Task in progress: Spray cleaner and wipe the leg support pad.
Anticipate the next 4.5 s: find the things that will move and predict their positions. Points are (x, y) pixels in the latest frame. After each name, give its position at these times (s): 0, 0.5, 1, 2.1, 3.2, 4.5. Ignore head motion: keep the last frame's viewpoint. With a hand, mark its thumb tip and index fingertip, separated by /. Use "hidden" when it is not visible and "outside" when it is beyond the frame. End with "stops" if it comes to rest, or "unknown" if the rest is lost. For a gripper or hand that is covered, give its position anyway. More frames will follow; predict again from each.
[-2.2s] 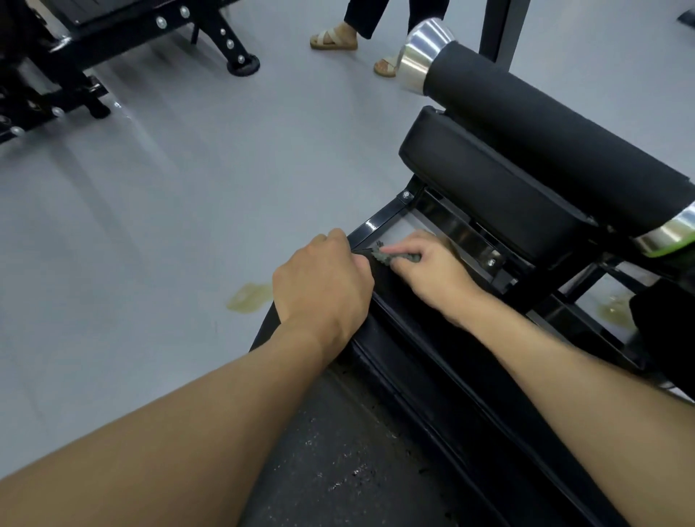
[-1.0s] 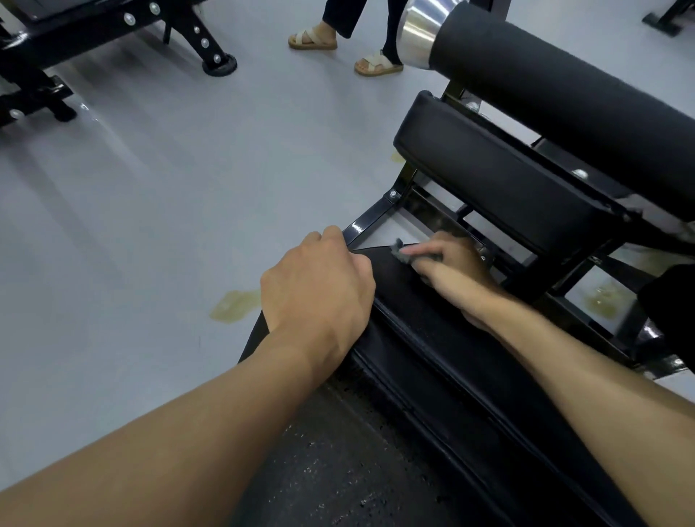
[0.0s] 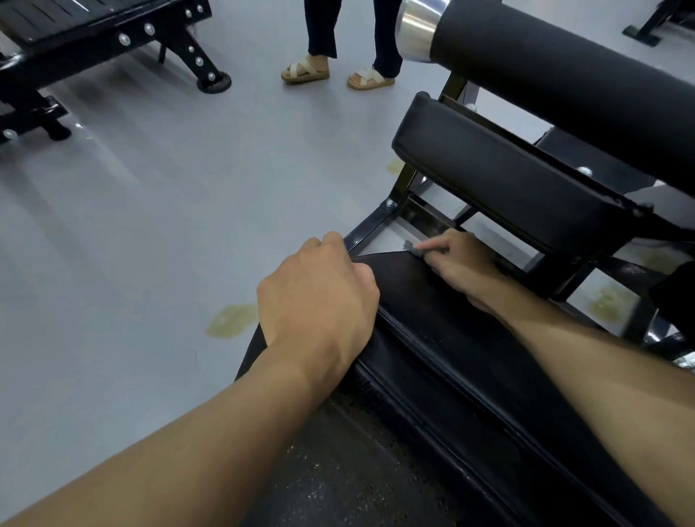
small dark grey cloth: (415, 249) (435, 261) (432, 246) (448, 263) (454, 287) (437, 287)
right hand: (429, 253)/(413, 247) (446, 268)/(432, 262) (443, 249)/(427, 246) (456, 269)/(444, 263) (464, 297)/(449, 291) (446, 292)/(435, 290)

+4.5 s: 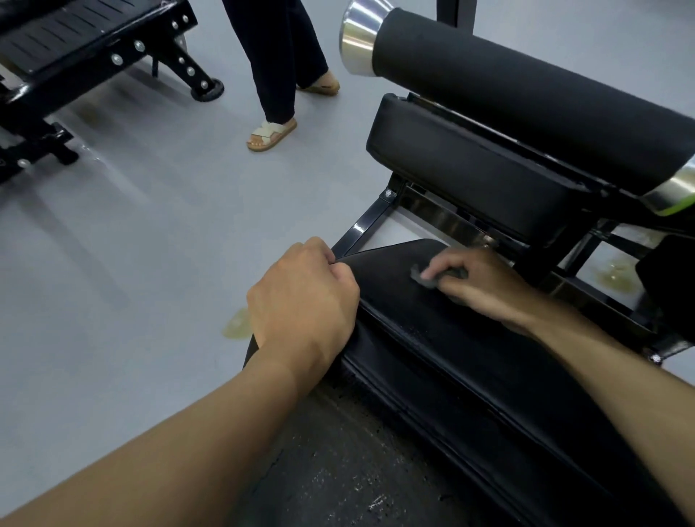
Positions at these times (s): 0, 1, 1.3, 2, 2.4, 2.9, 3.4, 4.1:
small dark grey cloth: (427, 278) (402, 276) (386, 267) (374, 291) (394, 322) (392, 289) (423, 312) (437, 300)
left hand: (322, 259)/(332, 264) (313, 266)/(330, 256) (311, 268)/(328, 255) (310, 269)/(329, 258) (309, 270)/(330, 262) (360, 283)/(371, 264) (358, 281)/(372, 273) (380, 282)/(379, 274)
right hand: (437, 282)/(424, 282) (414, 278)/(400, 277) (397, 271)/(384, 271) (384, 287)/(367, 292) (404, 314)/(384, 324) (390, 294)/(380, 290) (432, 314)/(418, 318) (443, 304)/(433, 306)

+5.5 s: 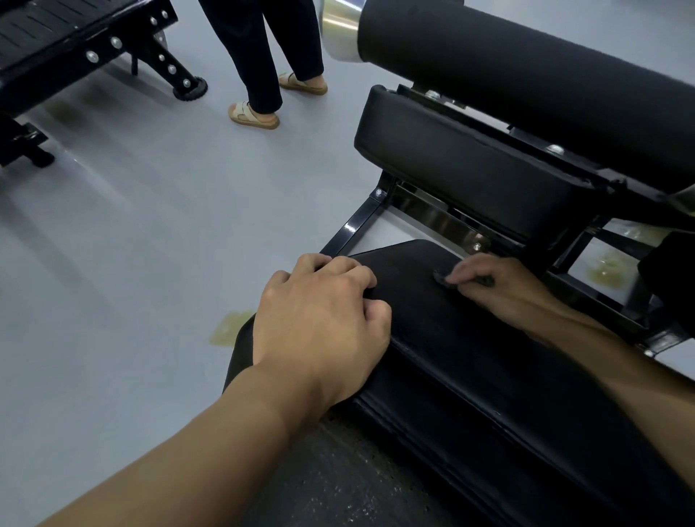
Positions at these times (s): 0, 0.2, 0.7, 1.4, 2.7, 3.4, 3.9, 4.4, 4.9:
small dark grey cloth: (446, 279) (430, 255) (455, 267) (467, 276) (461, 295) (451, 301) (437, 291) (422, 287) (422, 313)
left hand: (370, 291)/(373, 279) (371, 291)/(375, 277) (369, 293)/(373, 280) (367, 290)/(370, 281) (361, 288)/(366, 278) (356, 283)/(364, 277) (354, 283)/(364, 278) (354, 284)/(363, 277) (349, 279)/(363, 278)
right hand: (454, 285)/(443, 284) (439, 258)/(430, 256) (465, 273)/(454, 271) (479, 280)/(468, 279) (470, 300)/(463, 303) (457, 309)/(445, 309) (438, 291)/(433, 294) (429, 291)/(422, 295) (424, 310)/(421, 316)

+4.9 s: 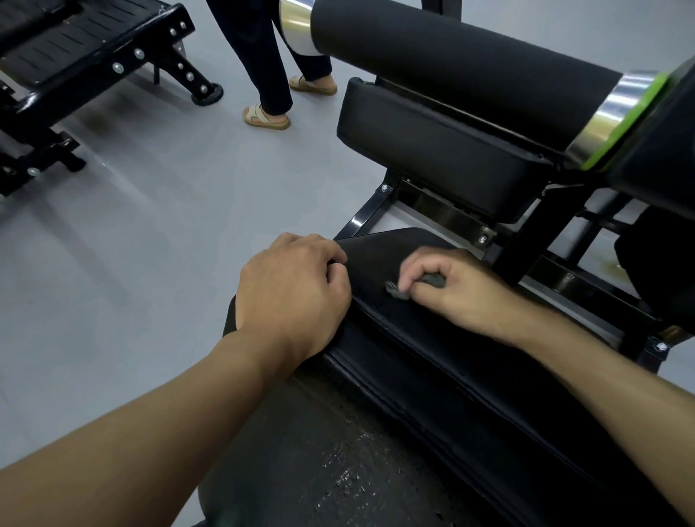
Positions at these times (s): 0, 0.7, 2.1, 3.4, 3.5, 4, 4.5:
small dark grey cloth: (402, 289) (377, 292) (405, 294) (453, 304) (432, 277) (440, 274) (453, 276)
left hand: (328, 255)/(345, 256) (319, 256)/(343, 253) (372, 294)/(379, 285) (370, 286)/(375, 291) (371, 287)/(376, 290) (369, 287)/(375, 292) (366, 287)/(375, 296)
right hand: (405, 287)/(399, 291) (387, 290)/(374, 297) (413, 292)/(409, 301) (463, 304)/(455, 310) (444, 278)/(433, 284) (452, 280)/(445, 281) (464, 278)/(457, 279)

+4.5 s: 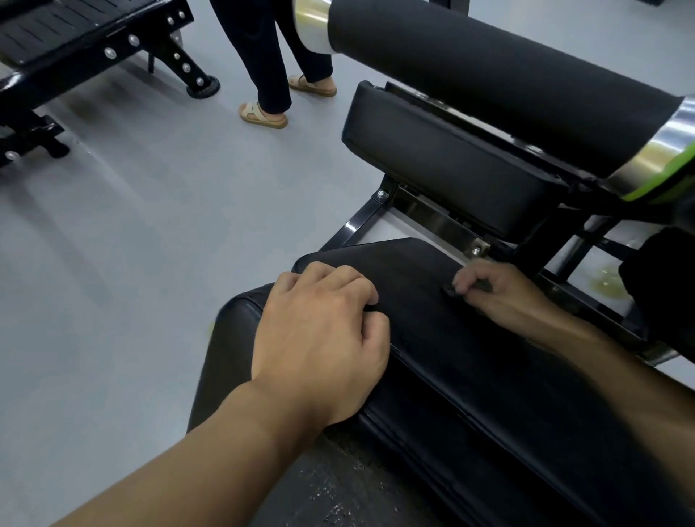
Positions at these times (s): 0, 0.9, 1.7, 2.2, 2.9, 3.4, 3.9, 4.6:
small dark grey cloth: (452, 291) (451, 263) (473, 292) (459, 280) (447, 286) (461, 324) (429, 297) (414, 317)
right hand: (463, 293)/(456, 295) (463, 269)/(456, 270) (482, 293)/(476, 297) (468, 281)/(458, 283) (458, 286)/(450, 290) (468, 327)/(465, 334) (436, 299)/(432, 303) (421, 318)/(414, 327)

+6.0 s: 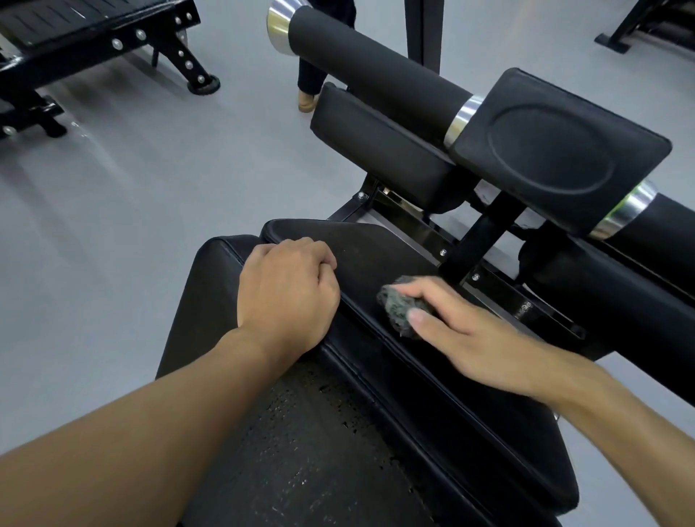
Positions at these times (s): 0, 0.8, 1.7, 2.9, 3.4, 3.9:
small dark grey cloth: (402, 305) (404, 311) (403, 309) (413, 283) (416, 272) (431, 276)
left hand: (314, 256)/(333, 262) (318, 261)/(334, 270) (332, 264)/(340, 270) (328, 260)/(341, 262) stops
right hand: (402, 321)/(385, 297) (400, 318)/(388, 298) (401, 310)/(397, 306) (416, 284)/(408, 281) (417, 278)/(414, 275) (428, 278)/(425, 276)

